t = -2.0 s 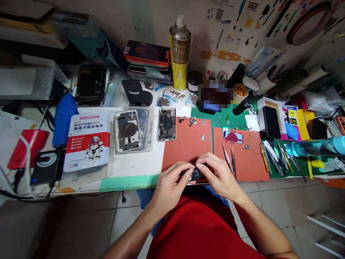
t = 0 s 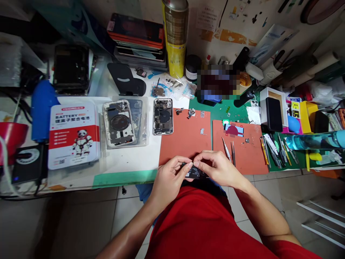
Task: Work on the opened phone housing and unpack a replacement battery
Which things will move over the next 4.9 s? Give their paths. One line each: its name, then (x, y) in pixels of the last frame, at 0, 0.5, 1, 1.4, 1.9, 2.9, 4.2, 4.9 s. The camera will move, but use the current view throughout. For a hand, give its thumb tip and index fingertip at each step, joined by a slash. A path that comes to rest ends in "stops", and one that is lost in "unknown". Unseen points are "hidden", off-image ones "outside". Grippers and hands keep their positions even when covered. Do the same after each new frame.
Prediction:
black phone battery: (195, 172) (193, 167) (197, 162) (197, 159) (187, 161) (187, 160) (185, 159) (184, 158)
left hand: (192, 164)/(191, 164) (189, 164)/(190, 162) (186, 174)/(192, 167) (191, 176)/(195, 166) (192, 164)/(191, 154) (190, 164)/(189, 149) (190, 161)/(188, 146) (188, 161)/(182, 146)
right hand: (194, 162)/(192, 168) (197, 162)/(191, 160) (197, 166)/(191, 175) (198, 158)/(201, 172) (198, 168)/(194, 171) (196, 168)/(193, 175) (196, 168)/(191, 171) (196, 167)/(190, 167)

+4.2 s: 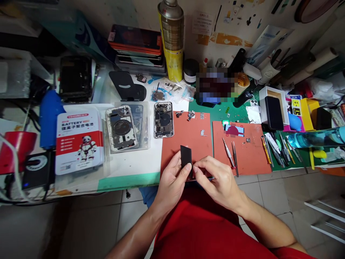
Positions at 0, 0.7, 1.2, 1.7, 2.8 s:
black phone battery: (186, 160) (185, 160) (193, 161) (193, 163) (191, 160)
left hand: (191, 163)/(189, 148) (190, 163)/(183, 148) (187, 163)/(192, 156) (191, 168)/(192, 169) (181, 164)/(186, 167)
right hand: (197, 170)/(192, 172) (197, 169)/(191, 169) (197, 153)/(196, 156) (198, 153)/(198, 153) (199, 160)/(199, 164)

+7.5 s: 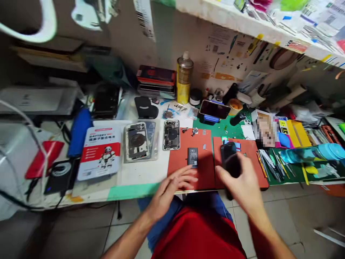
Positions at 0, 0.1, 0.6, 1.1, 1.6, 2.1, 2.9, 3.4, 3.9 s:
working smartphone in black case: (231, 164) (199, 165) (183, 168) (181, 164) stops
left hand: (176, 176)/(190, 168) (175, 172)/(195, 165) (172, 165)/(189, 162) (171, 161)/(186, 157) (171, 163)/(187, 160) (170, 162)/(184, 157) stops
right hand: (219, 166)/(228, 150) (194, 172)/(205, 152) (197, 175)/(200, 163) (186, 206)/(182, 199) (195, 194)/(190, 193) (187, 208)/(183, 197) (187, 208)/(183, 197) (186, 207)/(182, 197) (191, 194)/(187, 184)

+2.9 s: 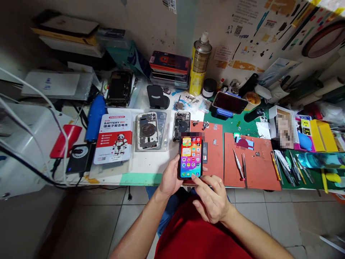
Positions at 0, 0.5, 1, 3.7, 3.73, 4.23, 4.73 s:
working smartphone in black case: (190, 157) (191, 156) (191, 158) (203, 192) (203, 191) (173, 152) (178, 153)
left hand: (181, 154)/(194, 151) (181, 155)/(194, 151) (181, 155)/(194, 151) (192, 187)/(212, 190) (192, 186)/(212, 189) (162, 151)/(177, 141) (168, 151)/(180, 144)
right hand: (196, 201)/(192, 190) (195, 200)/(191, 190) (200, 189)/(197, 178) outside outside (212, 178)/(213, 182) (198, 162)/(208, 166)

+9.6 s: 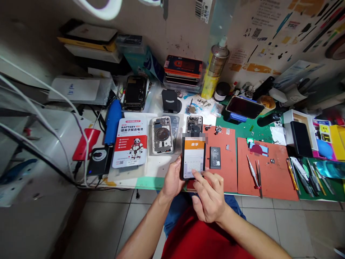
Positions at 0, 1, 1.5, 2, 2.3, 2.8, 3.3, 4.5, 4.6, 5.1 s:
right hand: (195, 195)/(190, 185) (200, 192)/(195, 182) (201, 183)/(199, 173) (198, 188)/(197, 177) (198, 187)/(197, 176) (218, 188)/(214, 178) (208, 184)/(204, 177) (199, 188)/(196, 180) (198, 185)/(194, 177) (218, 187)/(212, 182)

